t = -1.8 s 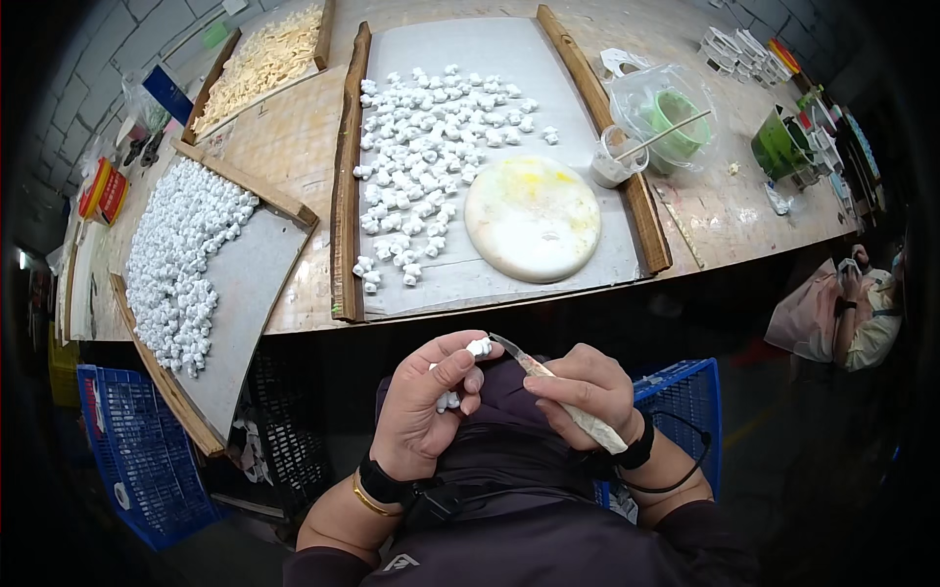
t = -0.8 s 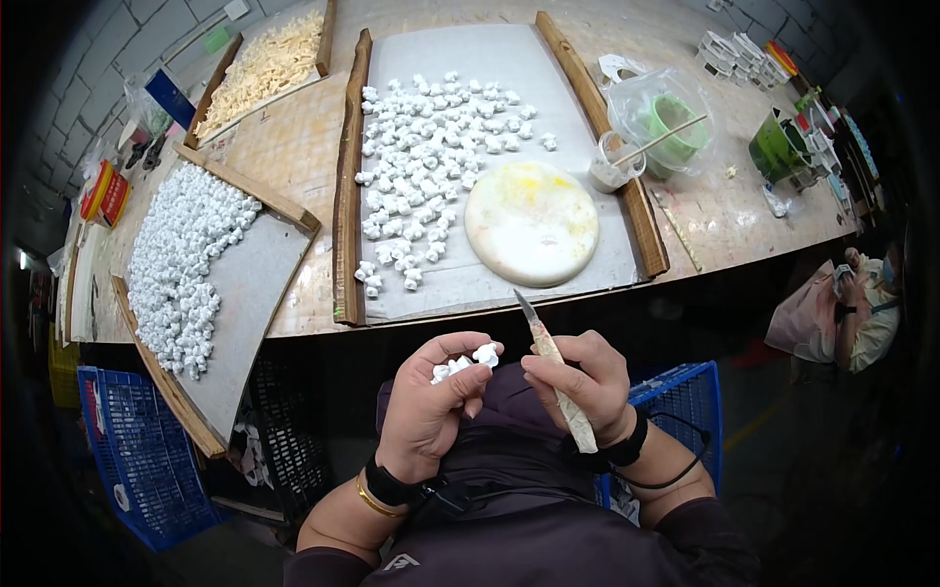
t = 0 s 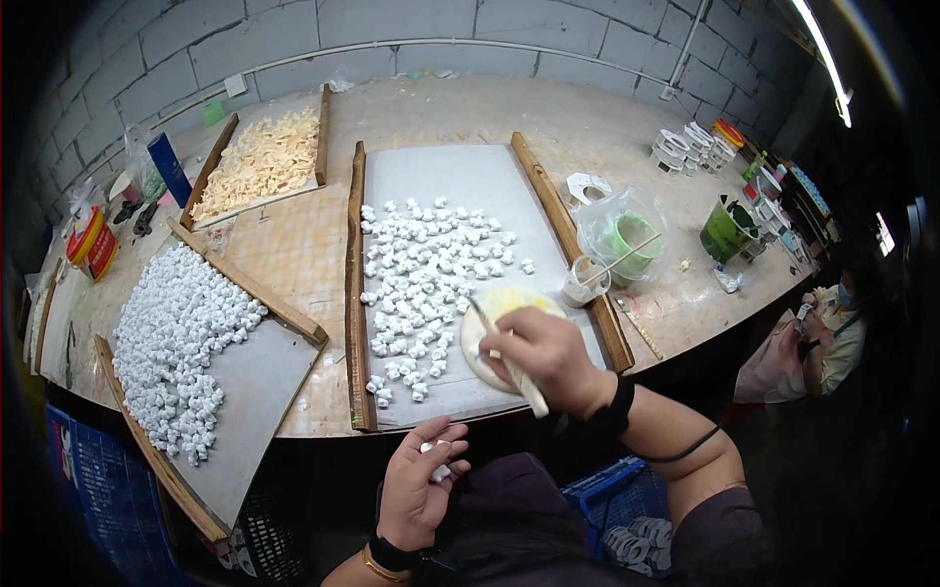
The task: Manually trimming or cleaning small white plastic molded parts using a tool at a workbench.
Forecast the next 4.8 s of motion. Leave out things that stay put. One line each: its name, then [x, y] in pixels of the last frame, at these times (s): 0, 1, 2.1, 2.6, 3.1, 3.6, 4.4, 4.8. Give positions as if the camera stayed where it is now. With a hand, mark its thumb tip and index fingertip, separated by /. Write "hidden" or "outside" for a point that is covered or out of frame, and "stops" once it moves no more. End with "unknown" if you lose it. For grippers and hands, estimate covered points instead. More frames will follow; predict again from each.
trimming knife with taped handle: [508, 357] [555, 412] [522, 460] [519, 457] [519, 457] [533, 486] [538, 485] [539, 475]
small white molded part: [429, 449] [440, 444] [472, 453] [479, 454] [478, 455] [466, 448] stops
small white molded part: hidden [419, 456] [446, 461] [449, 463] [452, 465] [441, 459] stops
small white molded part: [441, 473] [429, 483] hidden [455, 493] [451, 493] [446, 493] [445, 494] hidden
left hand: [446, 444]/[444, 422] [435, 452]/[439, 424] [465, 455]/[465, 447] [464, 458]/[474, 447] [472, 463]/[472, 445] [456, 452]/[457, 443] [456, 452]/[455, 442] [466, 460]/[457, 446]
right hand: [495, 356]/[492, 345] [524, 429]/[519, 393] [499, 462]/[492, 446] [490, 456]/[492, 445] [490, 458]/[494, 447] [505, 497]/[506, 472] [509, 496]/[510, 472] [511, 481]/[511, 462]

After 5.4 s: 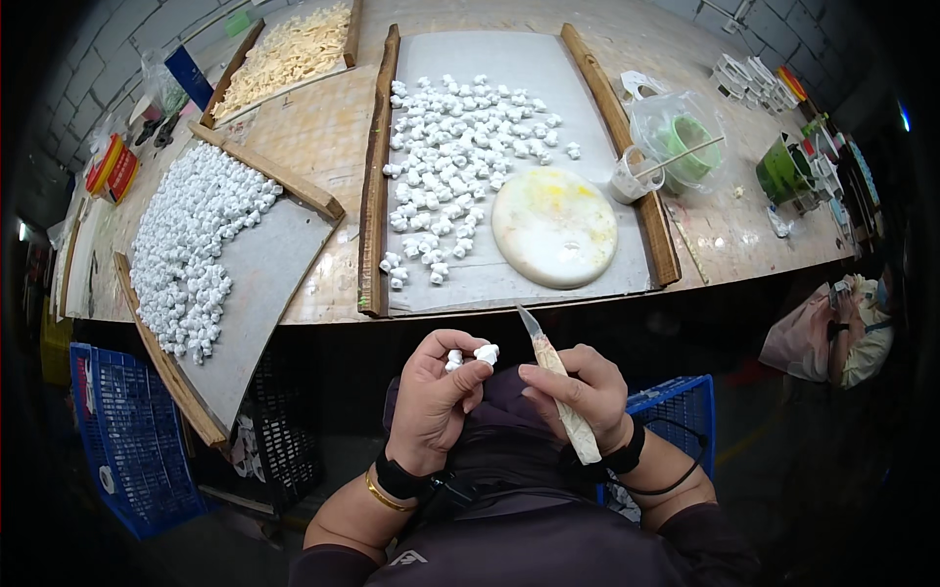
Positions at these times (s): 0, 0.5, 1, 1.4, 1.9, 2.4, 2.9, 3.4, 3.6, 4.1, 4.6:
trimming knife with taped handle: [561, 387] [544, 379] [561, 266] [561, 159] [578, 127] [576, 106] [537, 357] [507, 385] [515, 384] [510, 386] [623, 326]
small white molded part: [486, 354] [499, 366] [529, 258] hidden hidden hidden hidden hidden hidden hidden hidden
small white molded part: [454, 360] [464, 369] [461, 369] [444, 367] [432, 356] [421, 338] [440, 352] [463, 361] [467, 360] [463, 355] [460, 352]
small white molded part: hidden hidden [454, 390] [437, 390] [432, 378] [420, 382] [426, 393] hidden hidden hidden [445, 396]
left hand: [486, 364]/[475, 341] [495, 372]/[490, 351] [458, 363]/[468, 336] [434, 355]/[452, 340] [433, 359]/[441, 334] [409, 336]/[435, 326] [419, 346]/[444, 335] [461, 369]/[474, 340] [470, 378]/[477, 340] [464, 373]/[469, 336] [454, 356]/[471, 336]
right hand: [523, 391]/[524, 370] [522, 378]/[513, 361] [544, 266]/[535, 247] [546, 157]/[544, 147] [584, 130]/[573, 126] [559, 113]/[559, 103] [512, 359]/[499, 335] [481, 379]/[476, 363] [486, 375]/[484, 362] [481, 376]/[480, 361] [594, 311]/[603, 287]

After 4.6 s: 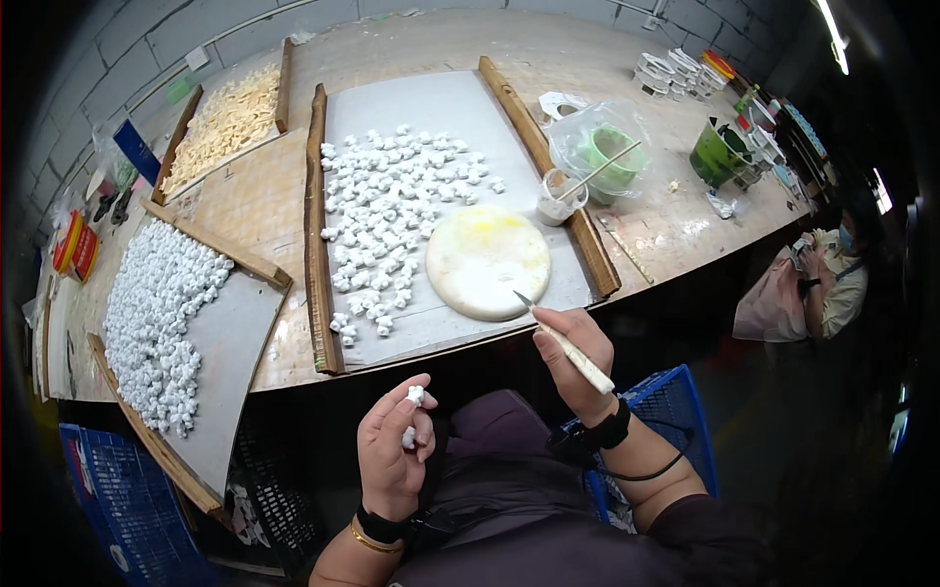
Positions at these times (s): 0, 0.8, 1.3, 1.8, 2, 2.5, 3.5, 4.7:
trimming knife with taped handle: [567, 345] [557, 319] [546, 365] [524, 401] [524, 401] [531, 399] [514, 423] [518, 420]
small white molded part: [416, 395] [430, 387] [433, 379] [438, 386] stops
left hand: [410, 399]/[424, 378] [424, 395]/[426, 379] [429, 388]/[434, 369] [425, 392]/[438, 377] [424, 390]/[437, 377] [433, 395]/[434, 378] stops
right hand: [536, 336]/[540, 312] [530, 313]/[530, 297] [531, 371]/[511, 352] [501, 420]/[489, 387] [502, 420]/[490, 386] [504, 414]/[496, 387] [486, 434]/[476, 409] [486, 437]/[481, 407]

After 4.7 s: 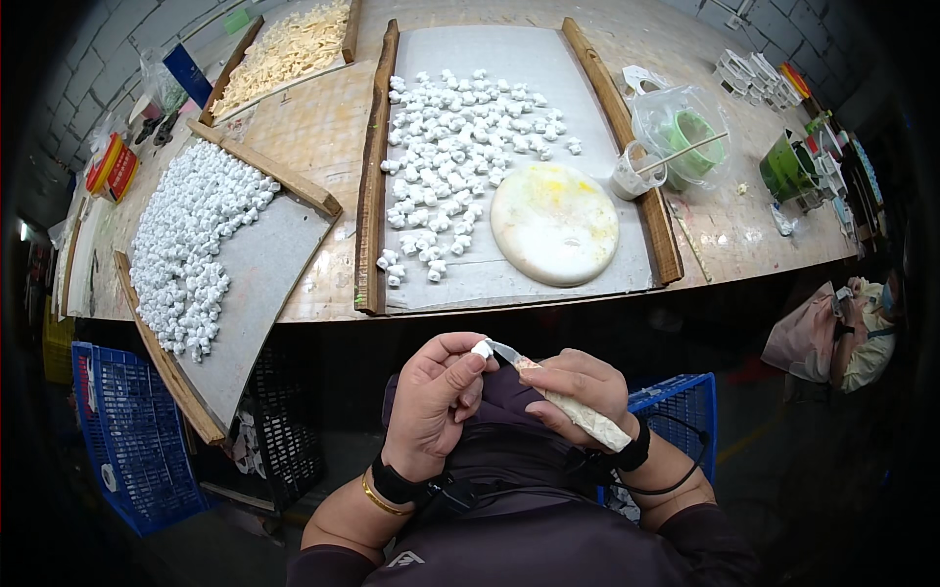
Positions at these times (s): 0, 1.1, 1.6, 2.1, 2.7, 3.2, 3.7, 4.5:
trimming knife with taped handle: [562, 396] [565, 394] [562, 399] [569, 382] [553, 374] [592, 315] [568, 123] [552, 44]
small white molded part: [482, 349] [483, 349] [485, 349] [489, 354] [502, 364] [536, 305] [553, 126] hidden
small white molded part: hidden hidden hidden hidden hidden [440, 395] [437, 365] [407, 340]
left hand: [474, 357]/[480, 340] [479, 360]/[481, 339] [474, 356]/[485, 342] [488, 366]/[483, 344] [493, 373]/[488, 352] [447, 356]/[453, 349] [434, 369]/[441, 345] [407, 354]/[406, 318]
right hand: [525, 409]/[528, 375] [530, 406]/[533, 372] [527, 418]/[529, 383] [536, 387]/[531, 365] [523, 373]/[519, 352] [549, 312]/[552, 293] [560, 129]/[555, 120] [533, 57]/[532, 44]

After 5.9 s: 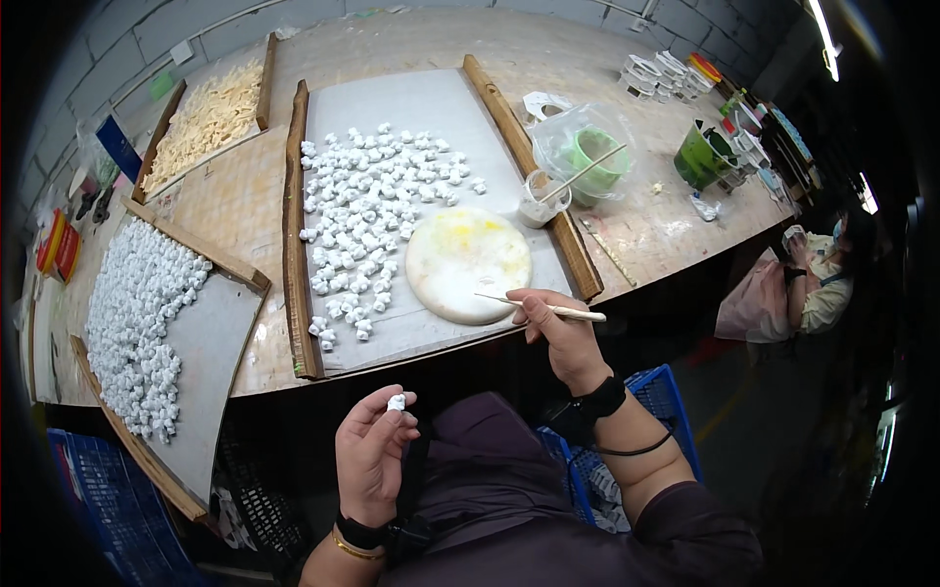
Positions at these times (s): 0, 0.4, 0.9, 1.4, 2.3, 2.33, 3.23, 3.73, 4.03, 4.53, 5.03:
trimming knife with taped handle: [543, 307] [520, 378] [499, 415] [499, 418] [496, 428] [496, 428] [495, 420] [494, 429] [496, 423] [482, 416] [465, 425]
small white molded part: [397, 402] [410, 400] [411, 406] [410, 406] [411, 407] [410, 407] [415, 406] [413, 405] [414, 406] [422, 411] [425, 423]
left hand: [394, 411]/[394, 389] [405, 408]/[403, 390] [402, 411]/[407, 398] [402, 411]/[407, 398] [407, 412]/[405, 401] [407, 412]/[405, 401] [411, 412]/[406, 400] [407, 411]/[407, 399] [407, 411]/[407, 399] [425, 422]/[411, 402] [440, 436]/[419, 409]
right hand: [530, 301]/[512, 297] [512, 384]/[487, 366] [482, 438]/[467, 401] [481, 439]/[464, 405] [474, 441]/[461, 414] [474, 441]/[461, 414] [473, 434]/[462, 404] [472, 447]/[462, 414] [472, 441]/[465, 407] [461, 427]/[447, 413] [452, 435]/[434, 420]

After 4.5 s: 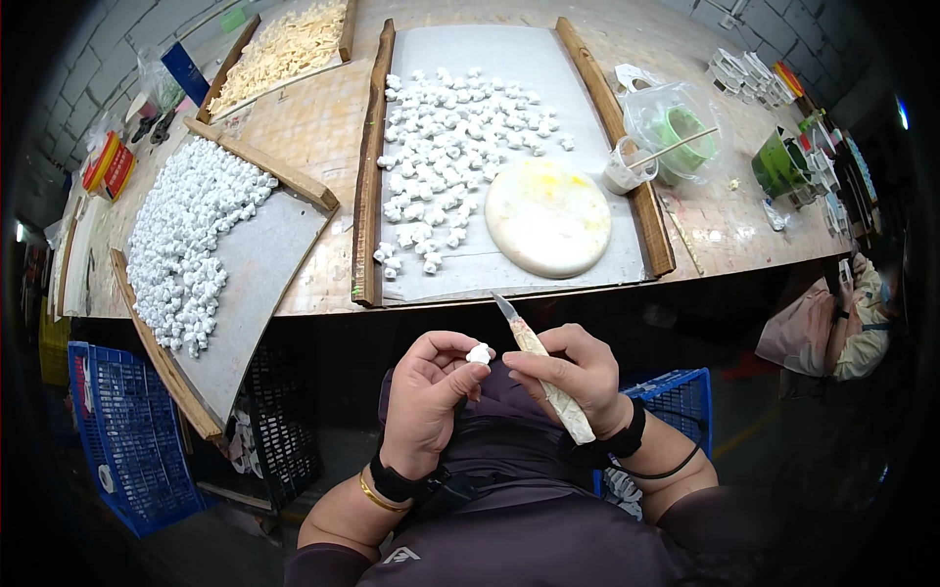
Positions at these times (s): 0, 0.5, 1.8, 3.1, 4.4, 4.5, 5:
trimming knife with taped handle: [543, 370] [525, 375] [530, 74] [516, 45] [625, 348] [622, 352] [570, 371]
handful of white molded parts: hidden hidden hidden [207, 276] [163, 315] [174, 319] [368, 351]
left hand: [482, 366]/[471, 344] [494, 384]/[478, 352] [232, 314]/[233, 307] [221, 294]/[221, 268] [145, 307]/[154, 293] [149, 306]/[157, 290] [351, 335]/[369, 313]
right hand: [518, 378]/[510, 359] [507, 385]/[495, 364] [535, 78]/[525, 71] [509, 57]/[494, 35] [593, 357]/[595, 338] [590, 362]/[590, 344] [534, 379]/[528, 363]

